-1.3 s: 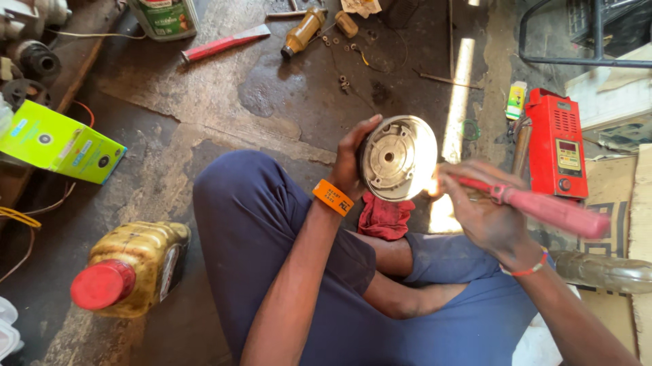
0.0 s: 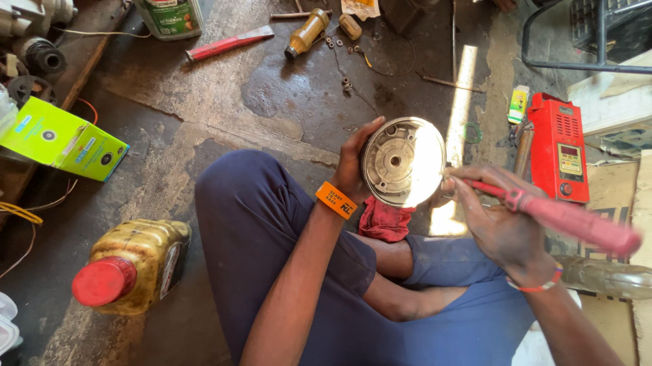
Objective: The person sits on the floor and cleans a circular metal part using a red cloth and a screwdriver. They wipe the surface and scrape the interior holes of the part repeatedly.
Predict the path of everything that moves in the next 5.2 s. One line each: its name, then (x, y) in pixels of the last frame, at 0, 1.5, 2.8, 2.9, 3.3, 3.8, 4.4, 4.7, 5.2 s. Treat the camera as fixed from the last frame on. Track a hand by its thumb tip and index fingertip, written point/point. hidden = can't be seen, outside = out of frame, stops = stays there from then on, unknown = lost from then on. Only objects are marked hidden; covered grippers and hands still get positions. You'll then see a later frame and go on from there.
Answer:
round metal housing cover: (403, 162) (413, 171) (409, 177) (408, 174) (405, 171) (405, 170) (406, 171) (410, 164) (406, 147)
long red-handled screwdriver: (535, 205) (511, 202) (523, 169) (511, 186) (521, 177) (489, 188) (496, 194) (512, 184) (488, 167)
left hand: (374, 121)/(397, 131) (388, 130)/(420, 140) (395, 133)/(415, 150) (395, 128)/(407, 145) (385, 127)/(405, 141) (387, 125)/(406, 133) (389, 127)/(406, 138) (392, 125)/(416, 137) (399, 104)/(418, 122)
right hand: (452, 184)/(446, 176) (460, 172)/(458, 159) (452, 153)/(447, 145) (450, 158)/(447, 150) (450, 154)/(445, 147) (440, 162)/(440, 152) (446, 160)/(444, 151) (455, 156)/(454, 145) (442, 135)/(437, 129)

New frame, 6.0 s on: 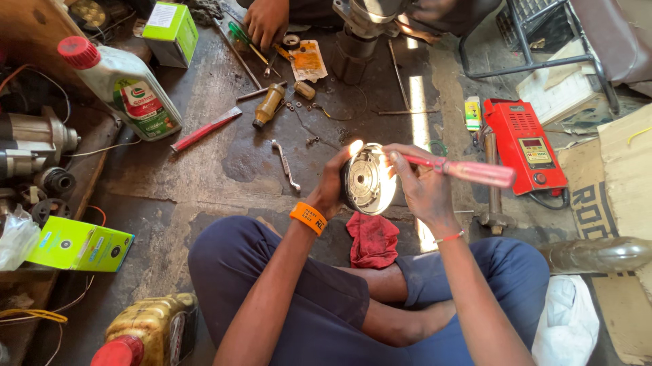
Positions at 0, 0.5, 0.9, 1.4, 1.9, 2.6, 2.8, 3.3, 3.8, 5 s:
round metal housing cover: (371, 179) (373, 182) (372, 184) (370, 182) (372, 182) (372, 183) (376, 185) (384, 183) (383, 181) (383, 187)
long red-handled screwdriver: (448, 168) (454, 162) (449, 156) (452, 152) (457, 163) (449, 214) (435, 212) (426, 209) (435, 209) (452, 204)
left hand: (349, 145)/(373, 153) (354, 148)/(374, 158) (360, 148)/(378, 162) (349, 146)/(377, 156) (344, 144)/(380, 153) (340, 138)/(385, 152) (343, 139)/(389, 153) (351, 146)/(394, 159) (348, 150)/(381, 156) (354, 154)/(380, 157)
right hand: (396, 156)/(389, 153) (402, 154)/(392, 154) (399, 153)/(391, 154) (399, 150)/(390, 152) (402, 154)/(393, 153) (396, 177)/(390, 165) (388, 177)/(382, 164) (380, 177)/(378, 175) (383, 176)/(375, 173) (390, 190)/(380, 191)

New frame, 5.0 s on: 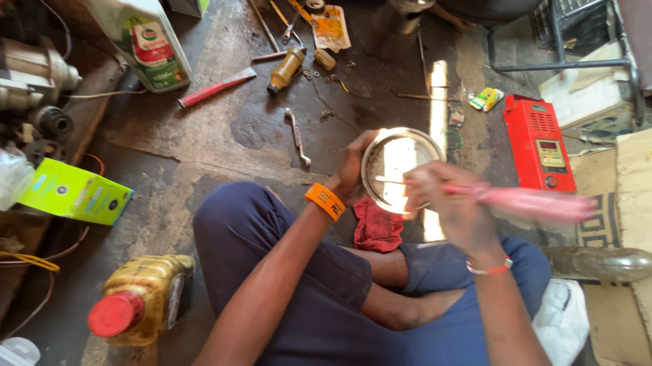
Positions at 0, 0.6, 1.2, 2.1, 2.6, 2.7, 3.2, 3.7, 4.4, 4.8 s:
round metal housing cover: (402, 170) (420, 198) (423, 185) (413, 160) (413, 154) (415, 156) (413, 157) (416, 162) (408, 176) (401, 176)
long red-handled screwdriver: (487, 194) (491, 238) (477, 229) (453, 232) (456, 221) (449, 229) (441, 233) (443, 234) (466, 228) (454, 237)
left hand: (378, 132)/(404, 139) (393, 154)/(419, 163) (394, 149)/(423, 152) (370, 131)/(392, 127) (368, 132)/(393, 124) (369, 130)/(394, 124) (368, 132)/(390, 125) (375, 134)/(400, 130) (376, 140)/(399, 146) (373, 142)/(394, 147)
right hand: (422, 173)/(409, 173) (472, 184)/(470, 161) (423, 202)/(421, 183) (419, 179)/(415, 175) (423, 177)/(415, 170) (424, 178)/(414, 172) (416, 184)/(413, 174) (421, 184)/(417, 176) (429, 189)/(427, 174) (429, 200)/(428, 193)

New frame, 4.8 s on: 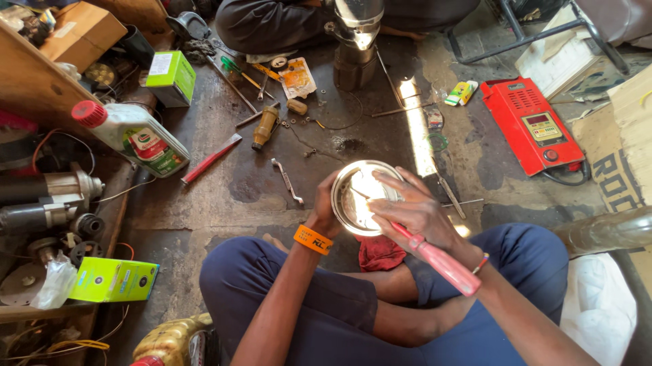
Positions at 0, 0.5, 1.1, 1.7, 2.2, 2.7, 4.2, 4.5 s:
round metal housing cover: (368, 198) (400, 207) (439, 191) (423, 196) (418, 198) (419, 190) (416, 204) (413, 205)
long red-handled screwdriver: (420, 245) (459, 238) (474, 240) (470, 235) (478, 231) (488, 225) (463, 261) (468, 241)
left hand: (343, 173)/(364, 172) (370, 178)/(388, 177) (407, 166)/(427, 164) (393, 170)/(407, 169) (389, 169)/(403, 170) (379, 168)/(396, 164) (385, 168)/(402, 171) (388, 173)/(403, 173)
right hand: (388, 216)/(383, 210) (410, 210)/(398, 191) (432, 203)/(428, 187) (424, 207)/(416, 189) (430, 201)/(421, 187) (432, 199)/(422, 186) (410, 215)/(402, 206) (409, 220)/(399, 207)

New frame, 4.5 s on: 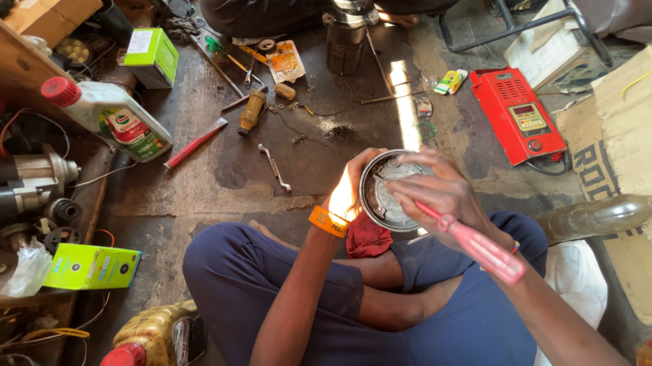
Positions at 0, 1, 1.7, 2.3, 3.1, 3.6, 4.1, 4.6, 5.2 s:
round metal housing cover: (399, 190) (389, 193) (385, 200) (314, 142) (320, 119) (330, 118) (410, 149) (369, 185) (387, 184)
long red-handled screwdriver: (451, 226) (440, 249) (435, 229) (399, 195) (330, 203) stops
stubby tan-handled screwdriver: (285, 91) (285, 91) (285, 91) (285, 91) (277, 80) (314, 97) (448, 158) (360, 212) (364, 196)
left hand: (376, 158)/(390, 158) (379, 170)/(388, 165) (374, 165)/(386, 165) (280, 121)/(300, 119) (281, 127)/(293, 115) (291, 112)/(313, 99) (365, 120)/(403, 114) (331, 160)/(357, 150) (348, 167)/(373, 161)
right hand: (394, 204)/(385, 192) (384, 221)/(376, 210) (385, 219)/(375, 210) (389, 214)/(402, 215) (282, 87)/(280, 74) (391, 108)/(383, 110) (459, 150)/(454, 131) (369, 187)/(369, 180) (377, 183)/(375, 174)

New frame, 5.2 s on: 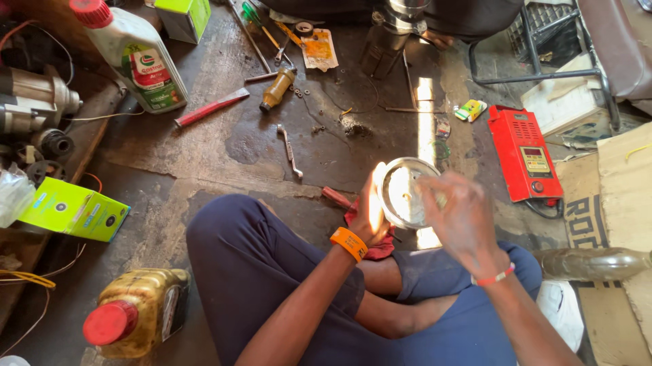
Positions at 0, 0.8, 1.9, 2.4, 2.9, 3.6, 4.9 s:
round metal housing cover: (412, 193) (426, 209) (422, 196) (413, 196) (414, 198) (400, 187) (394, 185)
stubby tan-handled screwdriver: (438, 198) (457, 196) (432, 199) (451, 196) (472, 192) (501, 195) (498, 198)
left hand: (378, 168)/(403, 168) (396, 186)/(410, 186) (399, 179)/(416, 178) (388, 178)/(408, 188) (376, 178)/(392, 174) (372, 160)/(396, 162) (367, 158)/(384, 159)
right hand: (424, 189)/(421, 180) (441, 194)/(438, 190) (434, 194)/(431, 184) (413, 198)/(410, 190) (433, 188)/(431, 182) (421, 197)/(416, 194) (423, 195)/(419, 192)

